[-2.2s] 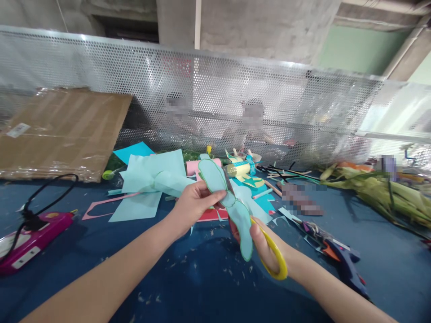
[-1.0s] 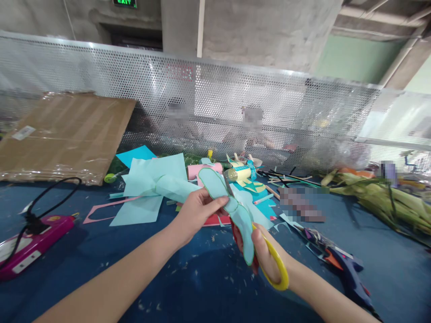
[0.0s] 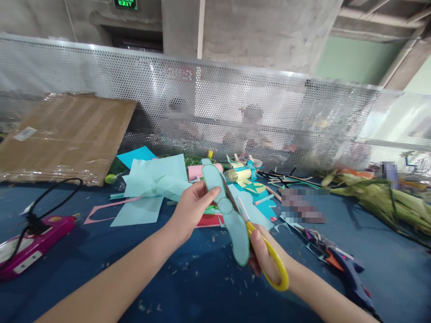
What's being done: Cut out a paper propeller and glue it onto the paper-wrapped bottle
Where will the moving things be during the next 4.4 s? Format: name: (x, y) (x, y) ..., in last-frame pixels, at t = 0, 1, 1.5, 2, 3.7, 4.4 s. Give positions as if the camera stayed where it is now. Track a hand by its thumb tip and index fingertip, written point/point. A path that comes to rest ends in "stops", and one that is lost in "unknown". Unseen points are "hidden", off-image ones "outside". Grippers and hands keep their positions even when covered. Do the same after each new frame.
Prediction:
light blue paper propeller: (226, 206) (230, 208) (229, 208) (229, 207) (223, 212) (229, 221)
left hand: (224, 188)/(224, 183) (226, 192)/(224, 195) (225, 192)/(224, 194) (225, 192)/(224, 194) (221, 186)/(223, 186) (228, 193)/(229, 195)

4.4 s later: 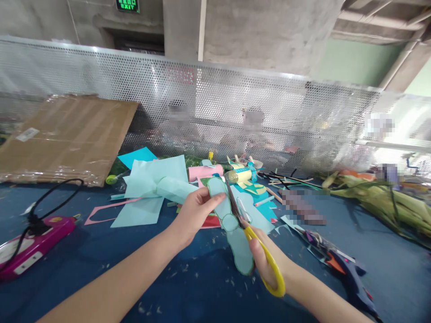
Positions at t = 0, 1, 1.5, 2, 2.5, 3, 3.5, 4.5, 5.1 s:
light blue paper propeller: (230, 223) (229, 224) (224, 224) (230, 223) (224, 223) (219, 212) (225, 226) (231, 214) (252, 202)
yellow and red scissors: (248, 231) (249, 231) (247, 230) (246, 227) (245, 224) (259, 200) (263, 202) (277, 210) (277, 210)
green bottle wrapped in light blue paper: (176, 188) (176, 188) (176, 188) (176, 188) (176, 188) (176, 188) (176, 188) (176, 188) (187, 193)
left hand: (229, 194)/(229, 197) (229, 194)/(229, 197) (226, 193)/(228, 194) (228, 195)/(229, 197) (227, 195)/(227, 199) (215, 193)/(213, 197) (226, 204)/(221, 208) (231, 207)/(225, 198) (193, 185)/(200, 178)
right hand: (251, 237)/(229, 238) (253, 234)/(231, 240) (247, 230)/(240, 246) unknown

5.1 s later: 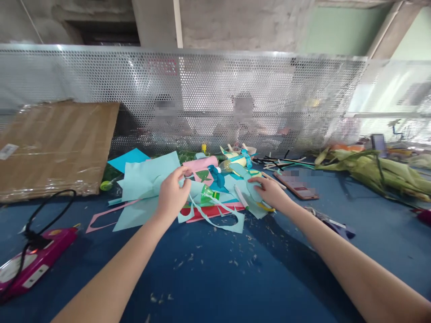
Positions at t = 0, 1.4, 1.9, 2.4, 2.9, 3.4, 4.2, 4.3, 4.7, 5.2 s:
light blue paper propeller: (248, 188) (251, 192) hidden hidden hidden hidden hidden hidden hidden (219, 199)
green bottle wrapped in light blue paper: (183, 189) (173, 187) (164, 194) stops
small light blue paper scrap: hidden hidden hidden hidden hidden hidden (220, 186) (218, 191) (214, 187) (233, 185)
left hand: (188, 181)/(194, 172) (184, 190)/(180, 173) (217, 212)/(226, 196) unknown
right hand: (256, 188)/(247, 184) (263, 179)/(263, 177) (234, 200)/(230, 204) (241, 199)/(236, 196) (239, 200)/(240, 193) (246, 192)/(240, 191) (233, 185)/(231, 187) (226, 193)/(226, 195) (223, 196)/(227, 192) (237, 180)/(241, 182)

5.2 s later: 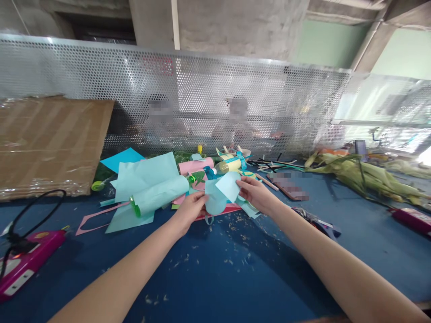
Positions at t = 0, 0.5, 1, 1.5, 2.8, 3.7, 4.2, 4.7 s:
light blue paper propeller: (215, 199) (226, 186) (237, 187) (238, 187) (238, 187) (238, 187) hidden hidden
wide light blue paper strip: hidden (217, 195) (204, 196) (213, 196) (235, 224) (225, 211) (235, 213) (229, 214)
small light blue paper scrap: (230, 186) (233, 176) (221, 175) (223, 179) stops
left hand: (215, 195)/(216, 197) (214, 202)/(213, 197) (211, 209)/(221, 200) (211, 202)/(202, 188) (222, 223)/(227, 213) (217, 198)/(214, 192) (226, 207)/(231, 197) (228, 201)/(224, 201)
right hand: (233, 181)/(236, 183) (236, 170)/(235, 169) (228, 170)/(230, 167) (241, 207)/(242, 210) (259, 249)/(249, 253) (228, 203)/(224, 203) (234, 197)/(231, 190) (233, 198)/(231, 196)

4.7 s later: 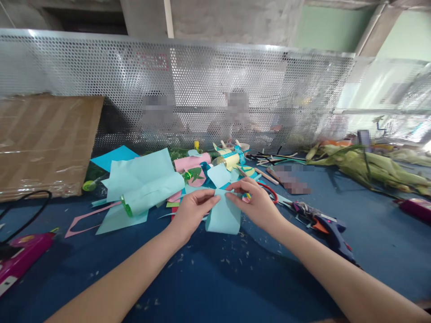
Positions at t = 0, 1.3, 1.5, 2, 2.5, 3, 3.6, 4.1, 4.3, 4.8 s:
wide light blue paper strip: (224, 212) (224, 203) (231, 194) (231, 194) (231, 194) (234, 192) (225, 177) (219, 172) (218, 171) (217, 181)
left hand: (223, 197)/(219, 197) (221, 193)/(220, 190) (230, 203)/(229, 196) (229, 205)/(230, 201) (228, 204)/(230, 201) (230, 208)/(231, 206) (228, 198)/(228, 197) (223, 193)/(224, 189) (221, 192)/(222, 188) (223, 193)/(224, 197)
right hand: (228, 194)/(227, 192) (233, 188)/(238, 193) (240, 181)/(245, 186) (242, 180)/(247, 184) (243, 180)/(245, 182) (246, 175)/(246, 179) (222, 199)/(223, 205) (230, 189)/(224, 201) (232, 186)/(223, 195) (234, 183)/(230, 191)

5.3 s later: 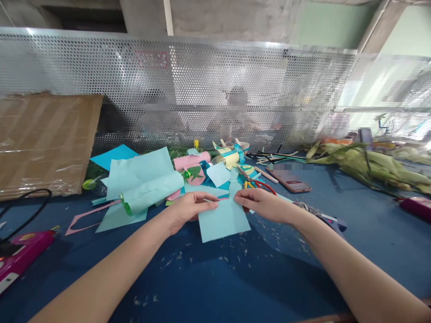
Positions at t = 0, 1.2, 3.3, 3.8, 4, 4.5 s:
yellow and red scissors: (255, 185) (255, 185) (220, 213) stops
wide light blue paper strip: (223, 220) (221, 213) (180, 175) stops
left hand: (221, 199)/(218, 201) (223, 202)/(223, 204) (172, 170)/(179, 173) stops
right hand: (233, 200)/(242, 209) (240, 181)/(238, 192) (227, 237)/(219, 236) (226, 238)/(214, 227) (225, 237)/(212, 226) (227, 236)/(212, 224)

